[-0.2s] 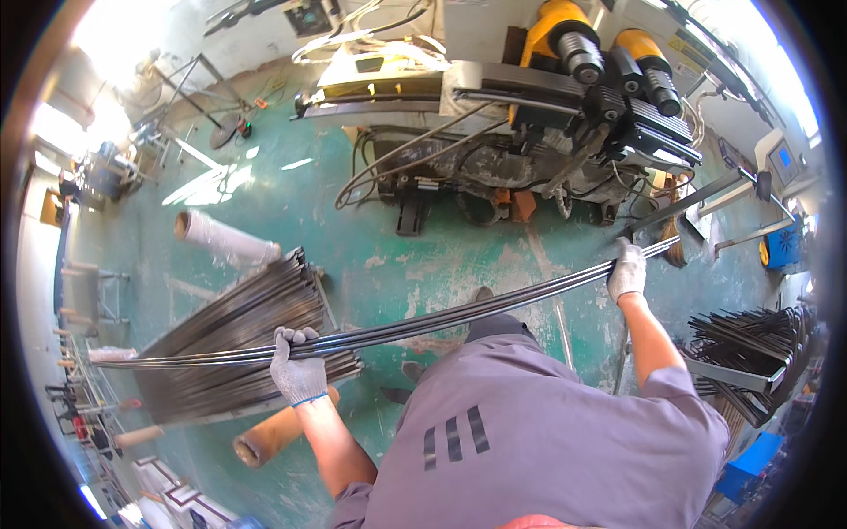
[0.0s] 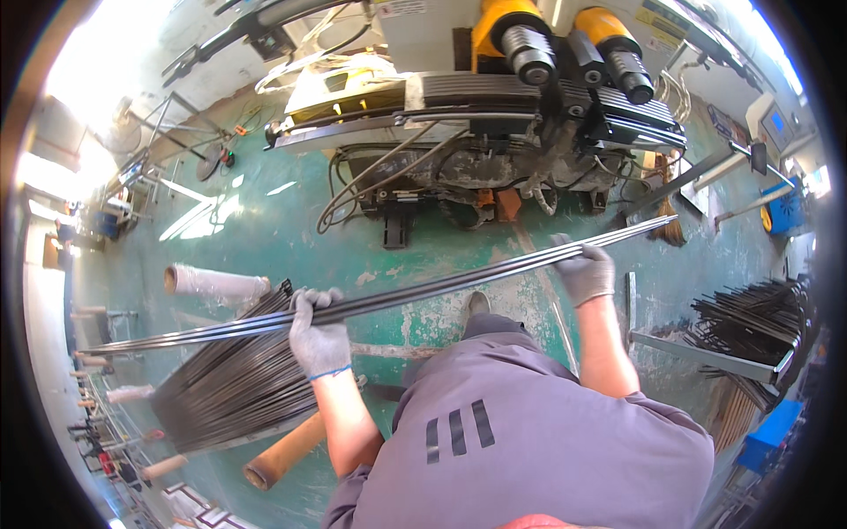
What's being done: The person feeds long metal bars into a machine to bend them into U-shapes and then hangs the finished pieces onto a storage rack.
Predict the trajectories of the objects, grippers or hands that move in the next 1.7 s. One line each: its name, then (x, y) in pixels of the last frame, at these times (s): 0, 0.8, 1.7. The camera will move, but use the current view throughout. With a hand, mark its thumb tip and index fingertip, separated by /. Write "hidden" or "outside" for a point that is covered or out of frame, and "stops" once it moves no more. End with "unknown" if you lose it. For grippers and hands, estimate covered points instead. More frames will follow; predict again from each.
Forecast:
bundle of long straight metal bars: (437, 287) (442, 108) (447, 108)
left hand: (299, 297)/(300, 292) (286, 113)/(294, 111) (321, 96)/(332, 91)
right hand: (586, 249)/(576, 238) (584, 104)/(582, 108) (550, 126)/(551, 125)

